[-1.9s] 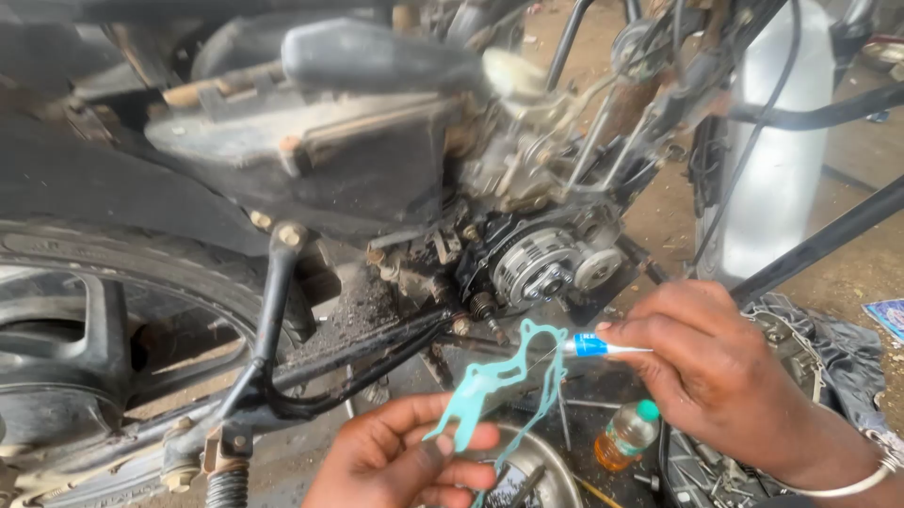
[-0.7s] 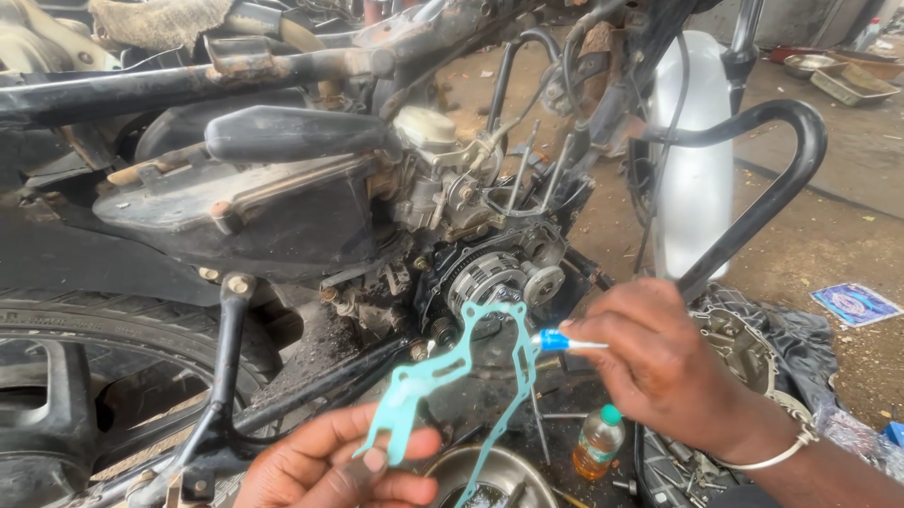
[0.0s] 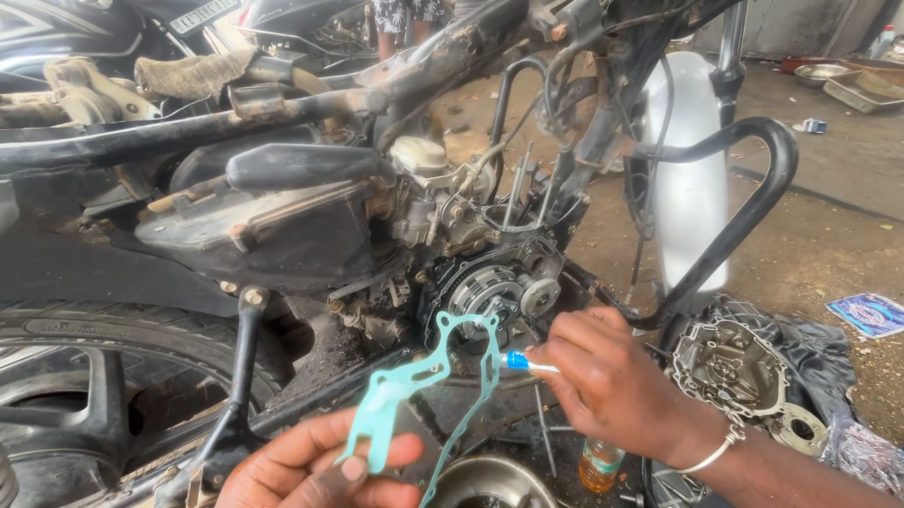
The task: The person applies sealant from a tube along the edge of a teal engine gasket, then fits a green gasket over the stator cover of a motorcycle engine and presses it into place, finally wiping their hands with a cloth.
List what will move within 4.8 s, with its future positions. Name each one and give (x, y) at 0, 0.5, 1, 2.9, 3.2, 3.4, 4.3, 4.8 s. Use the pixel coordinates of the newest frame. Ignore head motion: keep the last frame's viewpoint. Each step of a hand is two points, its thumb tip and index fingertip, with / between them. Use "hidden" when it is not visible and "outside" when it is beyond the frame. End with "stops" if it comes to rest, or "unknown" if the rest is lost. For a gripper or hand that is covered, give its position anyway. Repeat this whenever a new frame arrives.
teal engine gasket: (428, 370) (416, 354) (411, 257) hidden (521, 237) (528, 210) (594, 127) (515, 172)
small blue and white sealant tube: (527, 364) (516, 391) (618, 344) (657, 258) (682, 248) (711, 253) (635, 352) (590, 386)
left hand: (349, 461)/(370, 422) (328, 468)/(355, 412) (346, 393)/(376, 313) unknown
right hand: (545, 380)/(531, 358) (528, 407)/(521, 393) (611, 364)/(596, 348) (642, 257)/(650, 237) (667, 249)/(672, 236) (692, 256)/(698, 243) (634, 359)/(630, 342) (587, 386)/(589, 372)

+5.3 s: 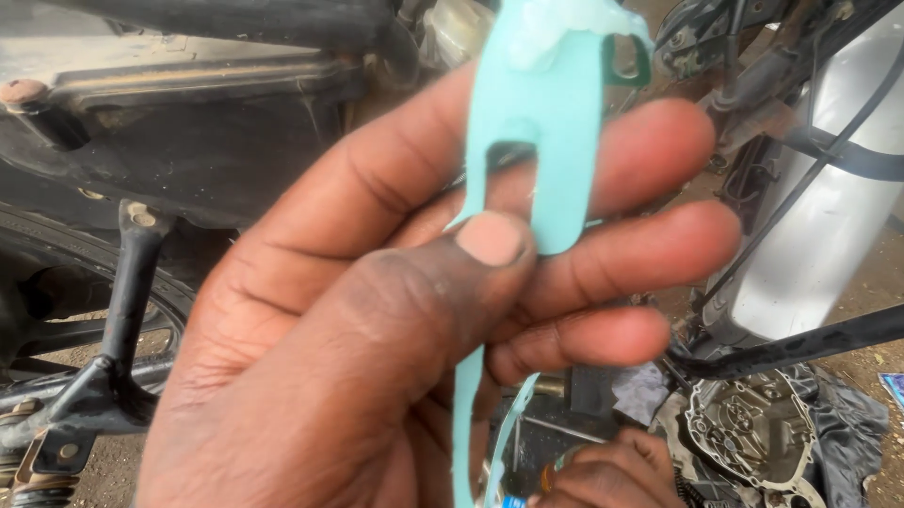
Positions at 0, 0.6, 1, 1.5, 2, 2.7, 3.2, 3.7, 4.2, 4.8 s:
teal engine gasket: (537, 92) (457, 154) (494, 349) (523, 502) outside outside outside outside outside outside
small blue and white sealant tube: (514, 502) (646, 494) (748, 488) outside hidden hidden hidden hidden hidden hidden
left hand: (472, 233)/(526, 62) (262, 254)/(317, 158) unknown
right hand: (529, 505)/outside (631, 483)/(624, 463) outside/(761, 483) outside outside outside outside outside outside outside

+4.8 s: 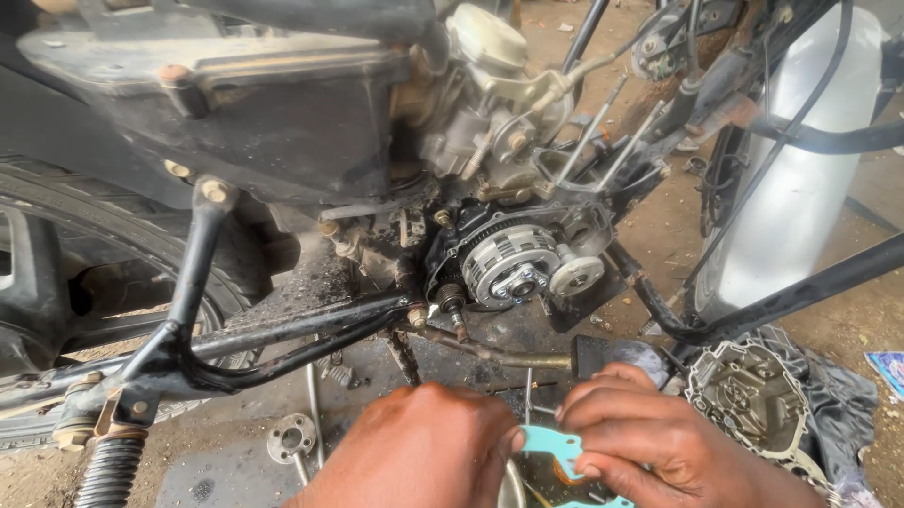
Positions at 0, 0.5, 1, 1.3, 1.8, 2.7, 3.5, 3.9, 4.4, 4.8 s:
teal engine gasket: (558, 449) (552, 446) (569, 451) (572, 445) (572, 461) (533, 440) (511, 442) (528, 439) (523, 435) (525, 422)
left hand: (501, 451)/(492, 454) (499, 450)/(501, 445) (510, 454)/(504, 453) (518, 436)/(502, 445) (492, 476)/(510, 455) (476, 436)/(460, 440) (449, 443)/(426, 453) (457, 434)/(438, 439) (460, 435)/(446, 431) (461, 440)/(456, 432)
right hand: (587, 472)/(573, 462) (587, 489)/(588, 411) (572, 478)/(567, 480) (591, 483)/(583, 485) (617, 461)/(596, 454) (619, 406)/(606, 405) (560, 457)/(558, 453) (599, 444)/(591, 457) (597, 461)/(568, 399) (577, 427)/(566, 424)

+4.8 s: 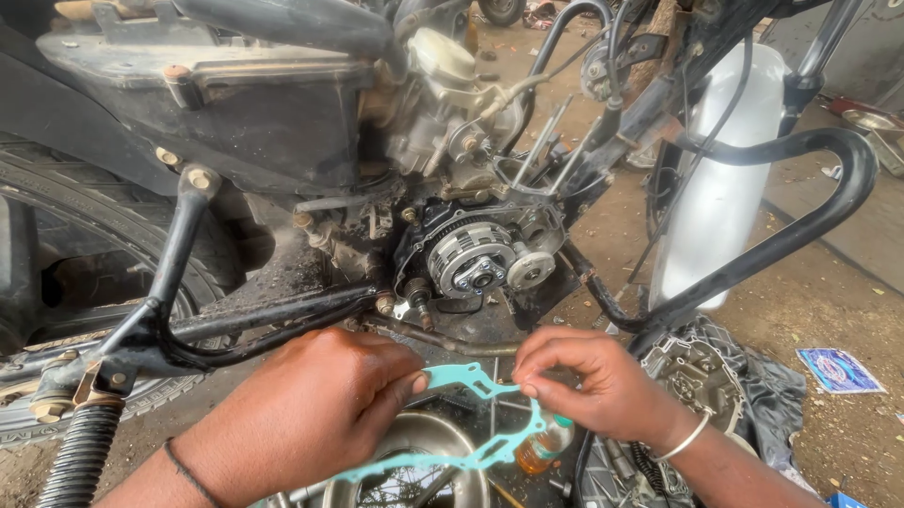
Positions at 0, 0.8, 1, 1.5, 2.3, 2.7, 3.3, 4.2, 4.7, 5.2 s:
teal engine gasket: (477, 384) (469, 380) (458, 371) (462, 374) (458, 466) (513, 441) (522, 452) (519, 432) (527, 461) (499, 483)
left hand: (418, 394)/(415, 390) (404, 376)/(399, 376) (395, 376)/(390, 378) (397, 381)/(395, 380) (505, 411)/(498, 448) (503, 418)/(485, 456) (518, 424)/(472, 471) (495, 408)/(476, 460) (514, 423)/(480, 470) (514, 426)/(481, 471)
right hand: (526, 391)/(516, 390) (540, 392)/(536, 396) (564, 366)/(561, 373) (518, 387)/(515, 391) (516, 439)/(522, 424) (524, 445)/(535, 437) (538, 452)/(541, 444) (528, 443)/(519, 433) (529, 454)/(518, 451) (513, 464)/(515, 444)

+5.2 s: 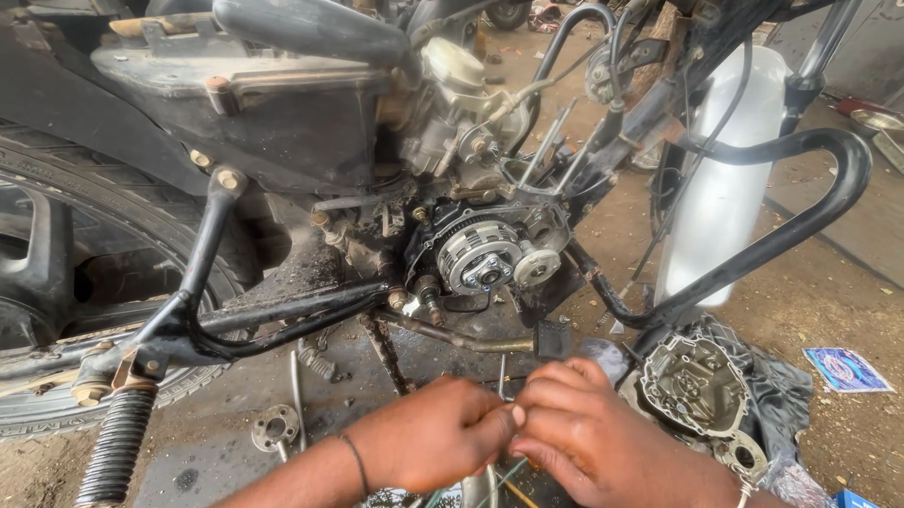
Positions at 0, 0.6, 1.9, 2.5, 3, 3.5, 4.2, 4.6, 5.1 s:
teal engine gasket: (506, 470) (522, 448) (494, 417) (491, 416) (482, 417) (483, 400) (479, 407) (508, 420) (496, 423)
left hand: (520, 415)/(489, 459) (512, 418)/(460, 457) (474, 417)/(483, 436) (461, 406)/(470, 422) (460, 401)/(467, 423) (454, 393)/(457, 417) (450, 409)/(460, 429) (487, 418)/(442, 442) (466, 413)/(428, 437)
right hand: (519, 452)/(522, 434) (533, 452)/(535, 445) (507, 424)/(501, 406) (523, 413)/(517, 414) (505, 412)/(482, 398) (526, 405)/(524, 403) (492, 424)/(495, 416) (491, 434)/(490, 418) (483, 440)/(491, 424)

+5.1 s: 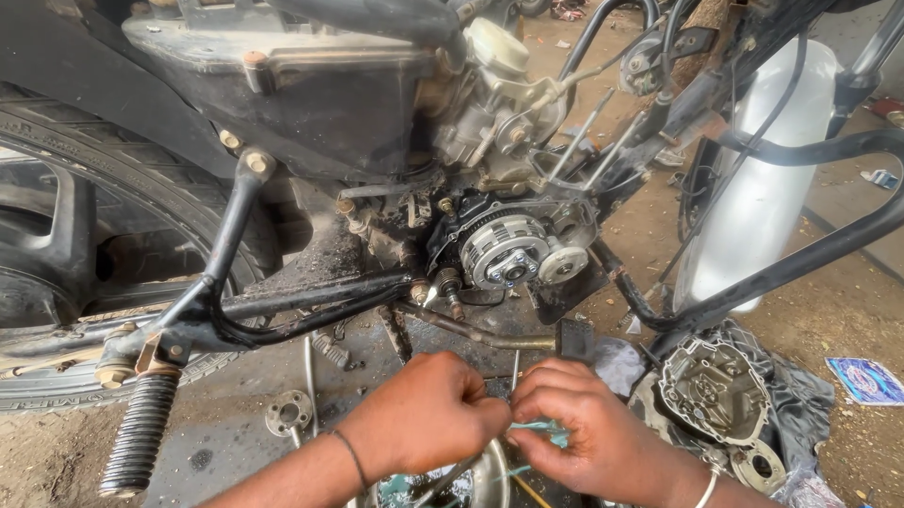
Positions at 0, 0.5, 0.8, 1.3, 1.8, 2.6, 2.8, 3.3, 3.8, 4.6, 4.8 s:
teal engine gasket: (528, 429) (513, 421) (514, 415) (508, 418) (491, 417) (479, 413) (469, 411) (469, 405) (479, 402) (477, 393) (479, 392)
left hand: (498, 416)/(458, 439) (484, 400)/(438, 426) (478, 398)/(435, 424) (470, 385)/(429, 416) (464, 396)/(420, 424) (454, 391)/(416, 419) (456, 387)/(414, 425) (463, 385)/(436, 420) (449, 387)/(459, 384) (433, 370)/(448, 385) (428, 365)/(440, 387)
right hand: (513, 445)/(522, 429) (532, 437)/(540, 433) (550, 436)/(550, 427) (586, 403)/(594, 395) (505, 422)/(501, 414) (494, 406)/(476, 393) (476, 416)/(473, 406) (479, 410)/(478, 405) (483, 409)/(487, 401) (509, 408)/(511, 402) (536, 407)/(530, 402)

